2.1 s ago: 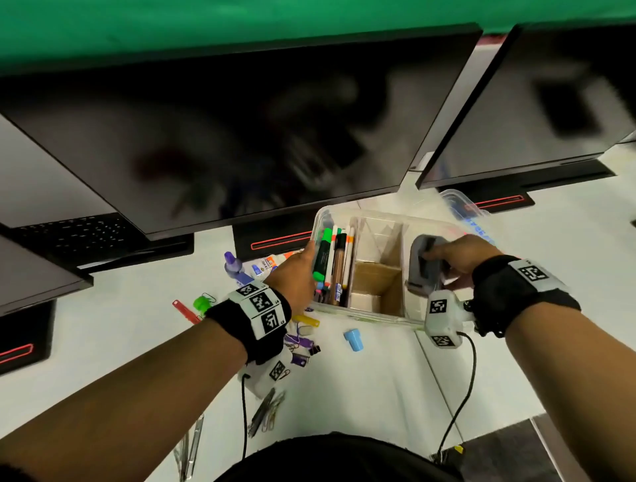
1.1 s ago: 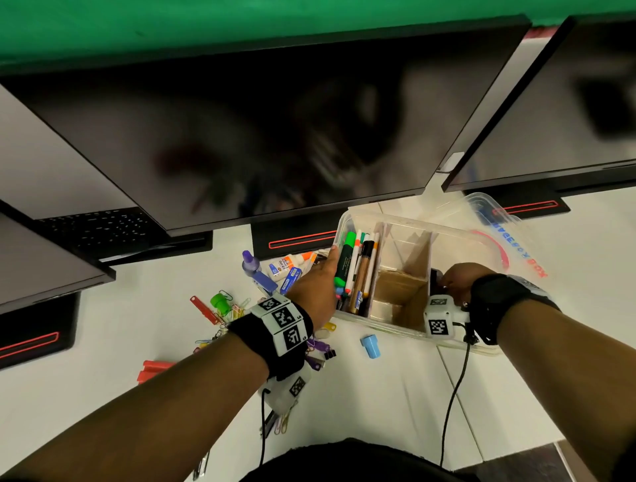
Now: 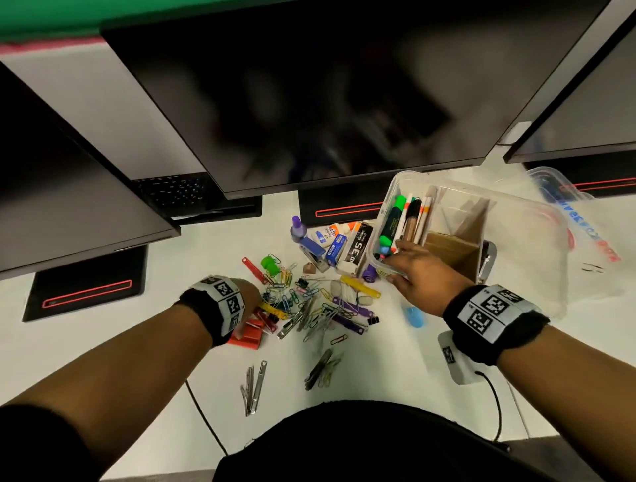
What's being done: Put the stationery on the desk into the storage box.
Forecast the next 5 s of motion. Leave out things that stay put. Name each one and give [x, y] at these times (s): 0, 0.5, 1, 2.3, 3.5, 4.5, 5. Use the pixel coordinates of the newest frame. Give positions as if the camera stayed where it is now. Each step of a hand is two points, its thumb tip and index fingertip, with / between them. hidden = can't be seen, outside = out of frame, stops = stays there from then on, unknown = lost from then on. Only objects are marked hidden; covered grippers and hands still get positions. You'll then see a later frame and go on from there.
red stapler: [245, 337] [255, 323] [312, 268] [527, 238] hidden [516, 245] [516, 245]
black No. 35 staple box: [356, 247] [356, 247] [356, 247] [363, 228] [386, 206] [551, 252] [515, 279]
left hand: [258, 329]/[248, 324] [261, 323]/[260, 317] [305, 269]/[313, 255] [373, 266]/[364, 243] [370, 235]/[374, 194] [400, 275]/[399, 249] [399, 276]/[384, 272]
right hand: [388, 273]/[376, 261] [386, 278]/[376, 265] [384, 281]/[381, 262] [524, 248]/[530, 230] [419, 175]/[407, 170] [568, 222]/[562, 228] [523, 246]/[528, 244]

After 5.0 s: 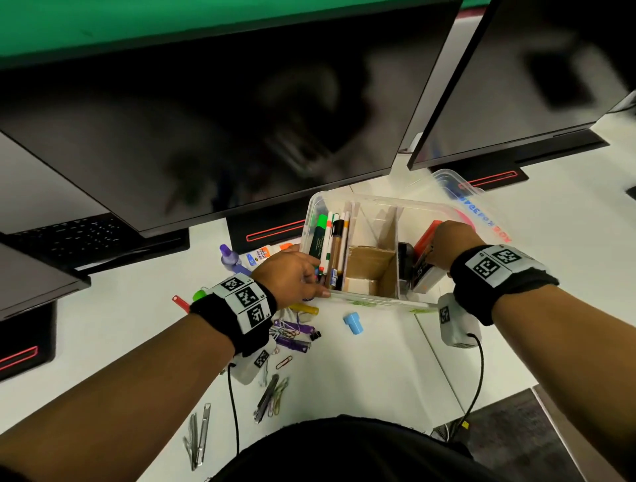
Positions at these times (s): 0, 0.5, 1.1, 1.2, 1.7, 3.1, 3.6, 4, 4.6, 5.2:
black No. 35 staple box: [425, 274] [417, 275] [411, 274] [423, 265] stops
blue and metal stapler: [244, 275] [244, 275] [244, 275] [244, 275] hidden [404, 216] [402, 252] stops
small blue staple box: [268, 274] [268, 274] [268, 274] [268, 274] [268, 274] hidden hidden hidden [270, 265] [319, 221]
left hand: [327, 289]/[314, 287] [270, 246]/[277, 243] [201, 283]/[211, 274] [205, 282]/[216, 275] [266, 288]/[275, 265] [310, 243]/[306, 218] [308, 254]/[305, 223] [309, 255]/[307, 224] [273, 271]/[267, 250] [306, 224]/[319, 200]
right hand: [429, 243]/[434, 240] [429, 256]/[435, 246] [427, 259]/[436, 245] [415, 251]/[428, 236] [367, 305]/[358, 297] [412, 212]/[419, 200] [405, 254]/[411, 253] [404, 248]/[403, 247] [394, 270]/[385, 262] [378, 231]/[373, 219]

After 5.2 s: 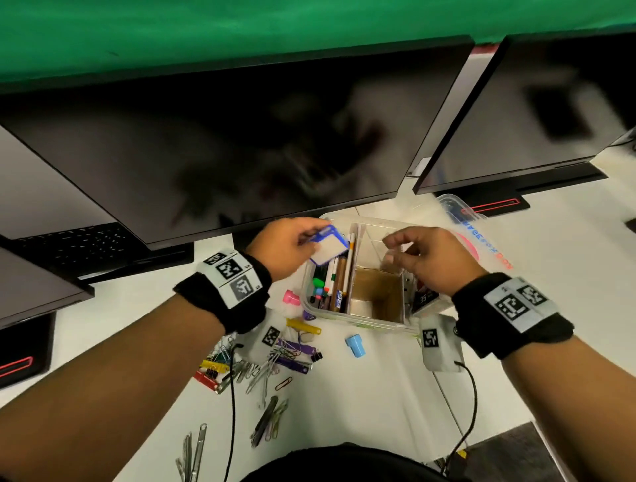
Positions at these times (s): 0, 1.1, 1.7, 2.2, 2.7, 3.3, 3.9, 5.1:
white glue bottle with orange tip: hidden hidden [276, 269] [285, 272] [328, 242] [446, 305] hidden hidden
purple glue bottle: [232, 270] [232, 270] [232, 270] [232, 270] [232, 270] [232, 270] hidden [389, 261]
left hand: [314, 245]/[328, 222] [303, 276]/[304, 265] [264, 267]/[273, 255] [274, 277]/[277, 264] [317, 248]/[331, 233] [329, 311]/[334, 306] [286, 251]/[292, 247] [376, 257]/[386, 235]
right hand: [385, 255]/[381, 243] [407, 302]/[409, 310] [408, 294]/[408, 296] [398, 324]/[411, 332] [385, 269]/[379, 253] [440, 279]/[449, 282] [435, 304]/[434, 296] [374, 279]/[374, 259]

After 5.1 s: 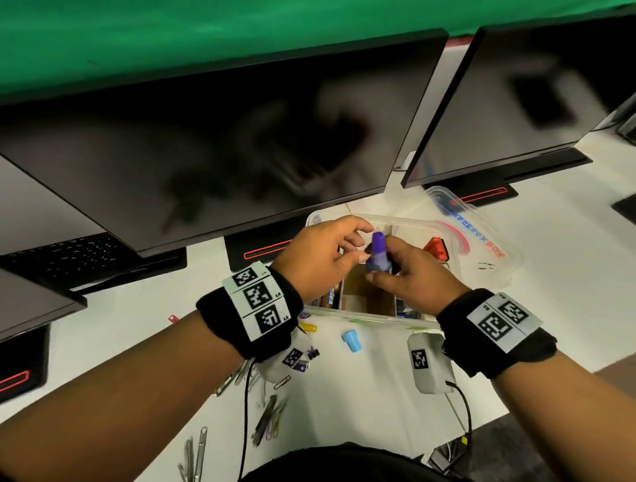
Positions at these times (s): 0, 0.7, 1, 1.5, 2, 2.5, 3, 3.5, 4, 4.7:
purple glue bottle: [379, 254] hidden hidden hidden hidden [408, 309] stops
yellow fastener strip: [308, 327] [308, 327] [308, 327] [308, 327] [308, 327] [308, 327] [256, 341] [259, 347] stops
pile of colored paper clips: [250, 357] [250, 357] [250, 357] [250, 357] [250, 357] [250, 357] [229, 359] [236, 379] stops
left hand: [363, 252]/[372, 229] [322, 308]/[330, 304] [321, 307]/[331, 304] [320, 306]/[329, 301] [207, 306]/[221, 301] [169, 364]/[181, 349] [191, 354]/[204, 343] [242, 336]/[259, 315] [238, 338]/[247, 336] [251, 347]/[253, 341]
right hand: [363, 273]/[363, 254] [417, 289]/[417, 285] [411, 293]/[411, 290] [410, 295]/[411, 300] [325, 291]/[326, 295] [295, 344]/[287, 323] [276, 357]/[256, 334] [354, 365]/[341, 356] [286, 343]/[278, 337] [275, 344]/[275, 339]

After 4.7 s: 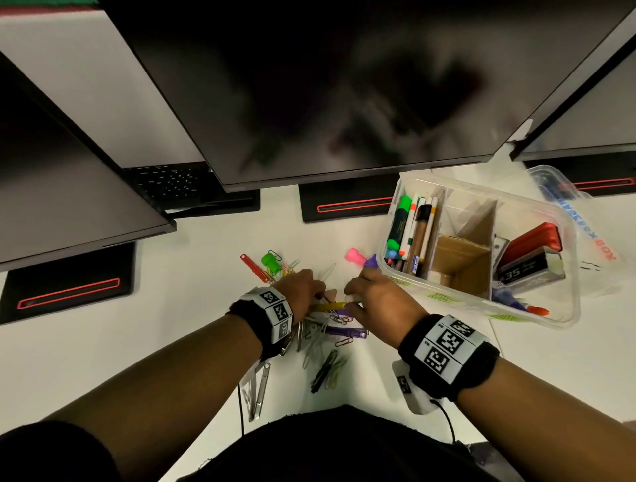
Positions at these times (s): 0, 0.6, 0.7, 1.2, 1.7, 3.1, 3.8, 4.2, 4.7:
green cap eraser: [270, 262] [270, 262] [270, 262] [270, 262] [270, 262] [270, 262] [270, 262] [270, 262] [281, 276]
small white eraser: [350, 297] [444, 259] hidden hidden hidden hidden hidden hidden hidden
small worn pale eraser: hidden hidden [308, 294] [313, 268] [439, 258] [439, 270] [439, 270] [439, 270] hidden
clear plastic storage box: [479, 248] [479, 248] [479, 248] [474, 243] [473, 240] [467, 238] stops
left hand: [318, 300]/[319, 295] [310, 307]/[312, 298] [309, 307]/[310, 298] [327, 281]/[321, 268] [449, 266]/[454, 252] [365, 266]/[365, 260] [457, 270]/[466, 232] [283, 244]/[292, 234] [275, 280]/[285, 271]
right hand: [347, 303]/[346, 297] [441, 265]/[443, 250] [435, 266]/[433, 255] [408, 281]/[415, 275] [456, 297]/[452, 293] [474, 298]/[476, 294] [471, 299]/[474, 294] [472, 306]/[472, 298] [408, 288]/[407, 288]

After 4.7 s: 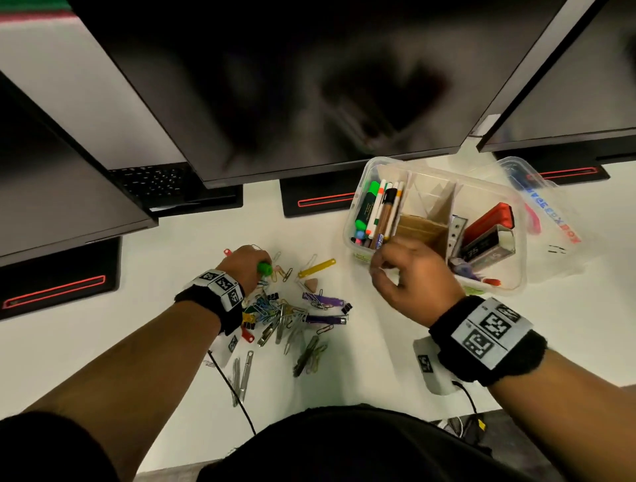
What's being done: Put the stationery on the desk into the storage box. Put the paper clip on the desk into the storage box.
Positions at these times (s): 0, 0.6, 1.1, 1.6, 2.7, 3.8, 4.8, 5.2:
green cap eraser: [264, 268] [224, 283] [356, 226] [406, 246] stops
small brownish eraser: [311, 284] [349, 259] [392, 230] hidden hidden hidden hidden hidden
bunch of silver fastener strips: [241, 379] [241, 379] [241, 379] [241, 379] [242, 378] [328, 286] hidden hidden
left hand: [258, 271]/[269, 263] [226, 286]/[227, 278] [355, 233]/[360, 220] [329, 227]/[341, 220] [247, 374]/[226, 363] [259, 318]/[264, 310] [207, 295]/[225, 294] [234, 304]/[226, 290]
right hand: [376, 267]/[377, 269] [311, 287]/[302, 277] [387, 237]/[387, 226] [380, 264]/[373, 262] [300, 315]/[302, 289] [329, 285]/[319, 285] [328, 269]/[312, 251] [320, 276]/[311, 265]

